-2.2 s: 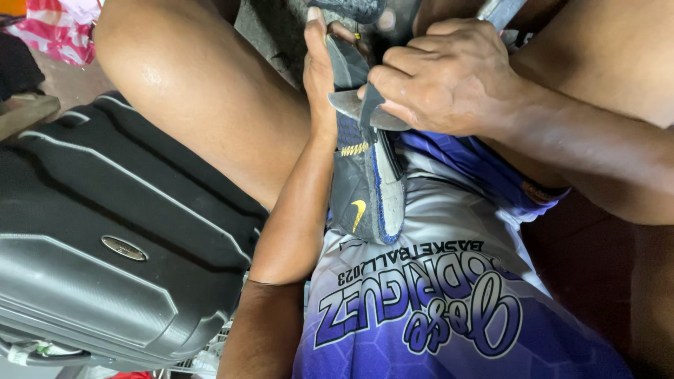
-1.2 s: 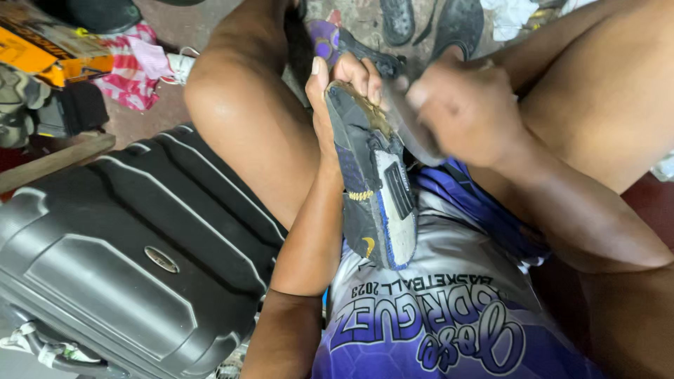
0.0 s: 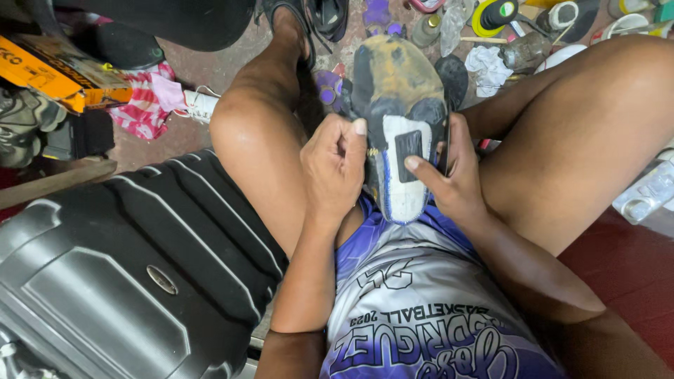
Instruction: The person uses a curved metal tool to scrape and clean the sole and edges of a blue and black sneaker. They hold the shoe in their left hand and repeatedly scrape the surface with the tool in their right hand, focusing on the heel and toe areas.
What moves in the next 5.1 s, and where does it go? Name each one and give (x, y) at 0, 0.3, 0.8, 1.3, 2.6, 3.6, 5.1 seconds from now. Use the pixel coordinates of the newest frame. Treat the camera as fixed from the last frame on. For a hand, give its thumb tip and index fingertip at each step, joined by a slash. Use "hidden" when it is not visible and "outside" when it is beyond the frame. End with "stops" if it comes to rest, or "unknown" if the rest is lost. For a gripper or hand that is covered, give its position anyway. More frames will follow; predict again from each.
blue and black sneaker: (395, 128) (395, 125) (385, 130) (380, 149) (386, 141) (348, 202) (370, 224)
curved metal blade: (447, 147) (444, 146) (438, 133) (429, 135) (440, 129) (421, 141) (329, 100)
black rubber strip: hidden hidden (347, 141) (298, 97) hidden hidden hidden
left hand: (361, 123)/(351, 143) (375, 126)/(347, 139) (357, 137)/(355, 133) (304, 107)/(303, 114) (349, 119)/(344, 114) (312, 145)/(324, 97) (345, 136)/(370, 117)
right hand: (409, 158)/(427, 118) (408, 160)/(427, 115) (406, 157)/(415, 103) (406, 159)/(395, 117) (415, 162)/(413, 99) (428, 140)/(396, 116) (328, 85)/(347, 75)

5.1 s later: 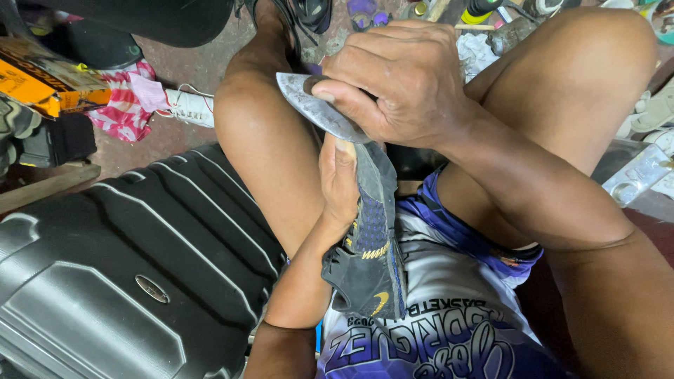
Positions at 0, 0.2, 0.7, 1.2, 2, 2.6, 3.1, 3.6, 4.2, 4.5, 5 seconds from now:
blue and black sneaker: (371, 230) (371, 231) (372, 236) (376, 237) (350, 220) (302, 182) (323, 103) (413, 131) (412, 125) (416, 90) (421, 96)
curved metal blade: (321, 107) (326, 115) (344, 126) (356, 133) (392, 83) (401, 116) (446, 87) (529, 1) (555, 18) (521, 89) (541, 87)
left hand: (341, 140)/(367, 117) (344, 144)/(363, 115) (345, 144)/(372, 121) (352, 148)/(378, 128) (274, 167)/(325, 130) (172, 150)/(198, 97) (138, 166)/(194, 109) (296, 149)/(371, 106) (378, 153)/(359, 52) (384, 83)/(357, 30) (383, 69)/(369, 31)
right hand: (320, 92)/(340, 80) (322, 103)/(351, 92) (340, 109)/(366, 104) (345, 119)/(370, 111) (392, 47)/(390, 76) (441, 52)/(361, 104) (507, 41)/(401, 52) outside outside (548, 21)/(502, 42) (553, 71)/(579, 60)

